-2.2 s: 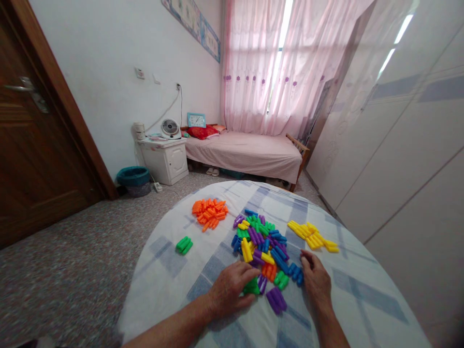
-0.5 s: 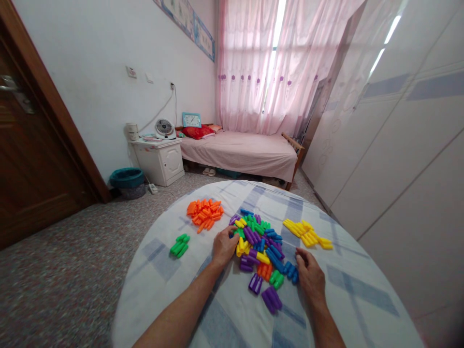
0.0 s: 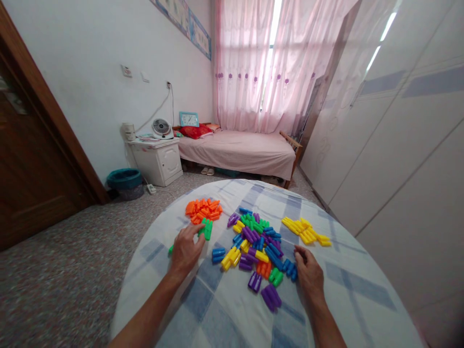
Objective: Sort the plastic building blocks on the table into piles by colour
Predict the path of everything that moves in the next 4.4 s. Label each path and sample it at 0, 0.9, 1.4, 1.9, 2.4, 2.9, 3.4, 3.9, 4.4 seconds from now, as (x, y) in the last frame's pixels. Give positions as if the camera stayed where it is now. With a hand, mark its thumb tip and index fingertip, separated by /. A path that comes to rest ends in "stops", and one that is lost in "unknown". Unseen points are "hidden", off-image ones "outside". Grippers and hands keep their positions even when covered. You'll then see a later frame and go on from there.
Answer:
green block: (206, 228) (185, 230) (181, 230) (181, 230) (181, 230) (181, 230) hidden hidden hidden
green block: hidden hidden hidden hidden (257, 230) (215, 229) (177, 231) (177, 231) (174, 235)
left hand: (202, 234)/(205, 227) (194, 240)/(194, 230) (221, 257)/(226, 248) (261, 229)/(260, 217) (261, 234)/(260, 228) (221, 229)/(218, 225) (179, 230)/(177, 228) (180, 229)/(180, 226) (252, 246)/(262, 232)

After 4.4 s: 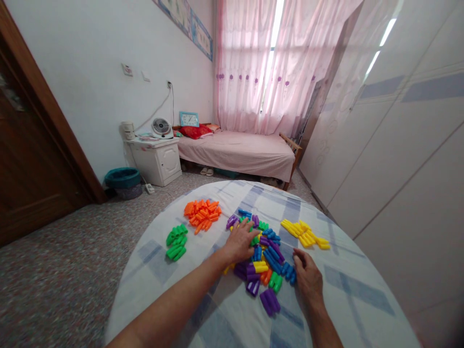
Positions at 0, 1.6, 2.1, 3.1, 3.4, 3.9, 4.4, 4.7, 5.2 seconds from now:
green block: (254, 239) (191, 226) (186, 228) stops
pile of orange blocks: (203, 214) (203, 214) (206, 212) (213, 208) stops
left hand: (251, 249)/(261, 234) (199, 227)/(193, 211) unknown
right hand: (296, 256)/(293, 250) (297, 256)/(294, 249) (296, 256)/(294, 251) (295, 255)/(294, 251) (295, 256)/(293, 250) (285, 258)/(283, 251) (284, 256)/(283, 250) (270, 259)/(272, 247) (272, 260)/(271, 247)

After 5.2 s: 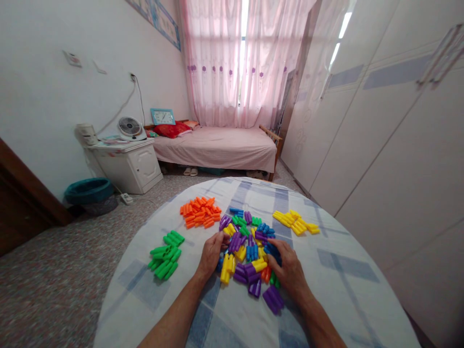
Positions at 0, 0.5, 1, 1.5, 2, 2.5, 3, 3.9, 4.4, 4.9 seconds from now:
bunch of blue blocks: (273, 253) (290, 260) (310, 258) (313, 264) stops
bunch of blue blocks: (265, 231) (265, 231) (265, 231) (265, 231) (266, 229) (269, 235) (312, 241) hidden hidden (329, 252)
pile of yellow blocks: (295, 222) (295, 222) (295, 222) (295, 222) (295, 222) (295, 222) (295, 222) (294, 222) (278, 215) (274, 214)
right hand: (270, 255)/(267, 242) (288, 256)/(284, 252) (308, 260)/(305, 250) (276, 242)/(277, 231) (263, 231)/(266, 223) (270, 242)/(267, 227) (312, 244)/(313, 230) (302, 236)/(309, 222) (283, 223)/(288, 218) (286, 219)/(285, 210)

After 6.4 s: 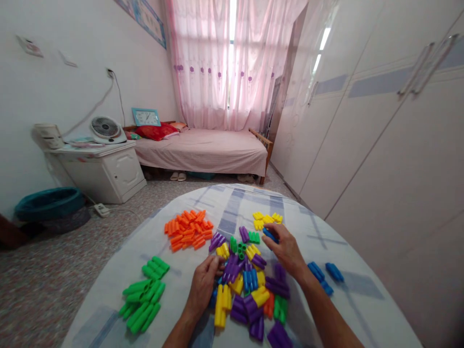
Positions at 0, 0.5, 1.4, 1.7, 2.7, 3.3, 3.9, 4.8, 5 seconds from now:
blue block: (214, 297) (214, 297) (214, 297) (214, 297) (214, 297) (214, 297) (219, 309) (331, 265) (331, 268)
purple block: (217, 242) (217, 242) (217, 242) (217, 242) (223, 242) (200, 271) (211, 284) (209, 277) (207, 277)
left hand: (221, 257)/(227, 262) (222, 258)/(226, 262) (221, 257)/(226, 262) (221, 259)/(226, 263) (222, 249)/(224, 236) (198, 275)/(200, 259) (212, 288)/(213, 271) (210, 284)/(210, 265) (208, 283)/(207, 265)
right hand: (266, 236)/(264, 228) (307, 258)/(301, 250) (270, 254)/(265, 247) (277, 274)/(274, 264) (279, 274)/(272, 265) (278, 275)/(272, 266) (233, 323)/(230, 294) (327, 263)/(330, 256) (321, 263)/(325, 255)

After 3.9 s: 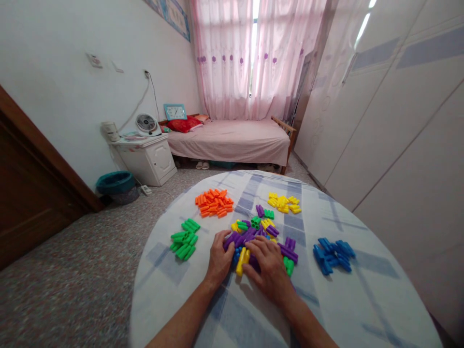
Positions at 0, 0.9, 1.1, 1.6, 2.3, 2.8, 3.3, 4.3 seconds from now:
blue block: (237, 254) (341, 239) (341, 241) (324, 244) hidden hidden hidden hidden
blue block: (264, 242) (264, 242) (264, 242) (264, 242) (264, 242) (258, 243) (296, 225) (313, 228)
purple block: (231, 240) (231, 235) (229, 234) (230, 239) (227, 250) stops
left hand: (232, 243)/(233, 232) (231, 239)/(231, 228) (229, 238)/(229, 227) (228, 240)/(230, 228) (237, 240)/(239, 243) (233, 234)/(238, 234) (232, 235)/(236, 234) (240, 240)/(246, 239)
right hand: (247, 264)/(246, 245) (337, 236)/(342, 232) (331, 237)/(338, 232) (313, 241)/(320, 228) (272, 249)/(268, 238) (264, 249)/(257, 241) (297, 237)/(293, 229) (265, 255)/(258, 237)

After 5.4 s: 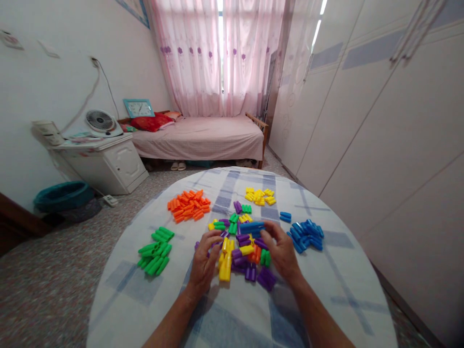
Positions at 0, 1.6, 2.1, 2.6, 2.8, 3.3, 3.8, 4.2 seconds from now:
long blue block piece: (252, 228) (282, 222) stops
green block: (265, 258) (265, 258) (265, 258) (268, 258) (269, 258) (213, 247) (159, 237) (147, 241)

